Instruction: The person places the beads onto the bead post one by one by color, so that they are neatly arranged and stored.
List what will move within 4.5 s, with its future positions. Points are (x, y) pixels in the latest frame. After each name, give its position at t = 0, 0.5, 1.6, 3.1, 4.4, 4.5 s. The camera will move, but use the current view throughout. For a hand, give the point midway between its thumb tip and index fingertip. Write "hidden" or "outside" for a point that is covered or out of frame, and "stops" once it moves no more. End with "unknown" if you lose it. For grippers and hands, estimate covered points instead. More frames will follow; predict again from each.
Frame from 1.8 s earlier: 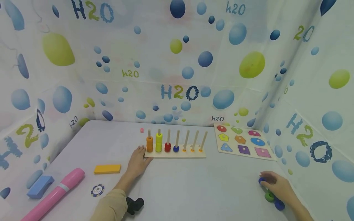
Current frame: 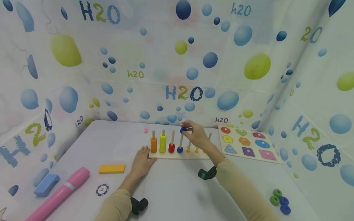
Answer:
blue bead: (183, 130) (180, 146) stops
blue bead: (284, 201) (284, 201) hidden (285, 202) (259, 166) (251, 162)
right hand: (178, 128) (181, 127) (230, 140) (281, 199) (254, 165) (246, 160)

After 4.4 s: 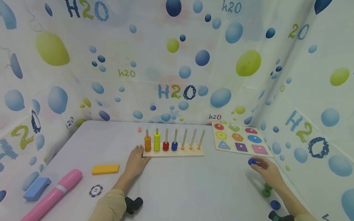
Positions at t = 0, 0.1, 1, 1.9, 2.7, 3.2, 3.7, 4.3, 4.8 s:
blue bead: (252, 161) (244, 157) (182, 127) (174, 142) stops
blue bead: (275, 205) (275, 205) (275, 205) (275, 205) (275, 205) (275, 205) (275, 205) (276, 204) (275, 190)
right hand: (246, 161) (238, 156) (177, 126) (174, 126) (210, 139) (240, 156) (260, 178) (265, 199) (266, 185)

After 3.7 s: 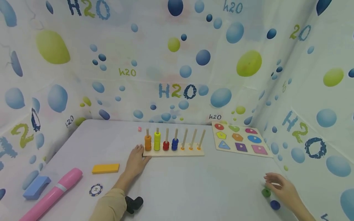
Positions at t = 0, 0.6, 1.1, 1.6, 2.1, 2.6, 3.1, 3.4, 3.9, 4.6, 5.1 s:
blue bead: (275, 205) (275, 203) (275, 189) (235, 166) (209, 143) (188, 131) (178, 127) (175, 138) stops
right hand: (260, 178) (265, 199) (266, 185) (230, 162) (205, 140) (182, 128) (172, 125) (172, 124) (180, 127) (224, 149) (252, 167)

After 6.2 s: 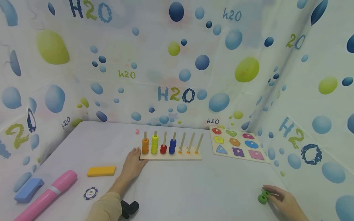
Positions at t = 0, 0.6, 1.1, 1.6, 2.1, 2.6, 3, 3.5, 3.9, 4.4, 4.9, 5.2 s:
green bead: (265, 194) (260, 179) (228, 155) (199, 135) (185, 131) (180, 151) stops
green bead: (262, 200) (262, 200) (262, 200) (262, 200) (262, 200) (262, 200) (262, 200) (262, 200) (262, 200) (262, 200) (263, 199) (259, 193)
right hand: (260, 192) (254, 175) (223, 153) (195, 134) (180, 130) (181, 129) (191, 135) (219, 155) (239, 172) (252, 190) (256, 196) (251, 189)

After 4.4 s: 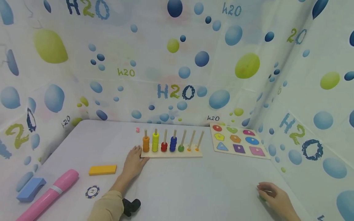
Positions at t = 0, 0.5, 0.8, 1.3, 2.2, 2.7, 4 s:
green bead: (263, 196) (264, 196) (260, 190) (223, 157) (186, 129) (182, 145) (182, 145)
right hand: (253, 187) (257, 193) (252, 186) (218, 155) (180, 127) (182, 127) (210, 146)

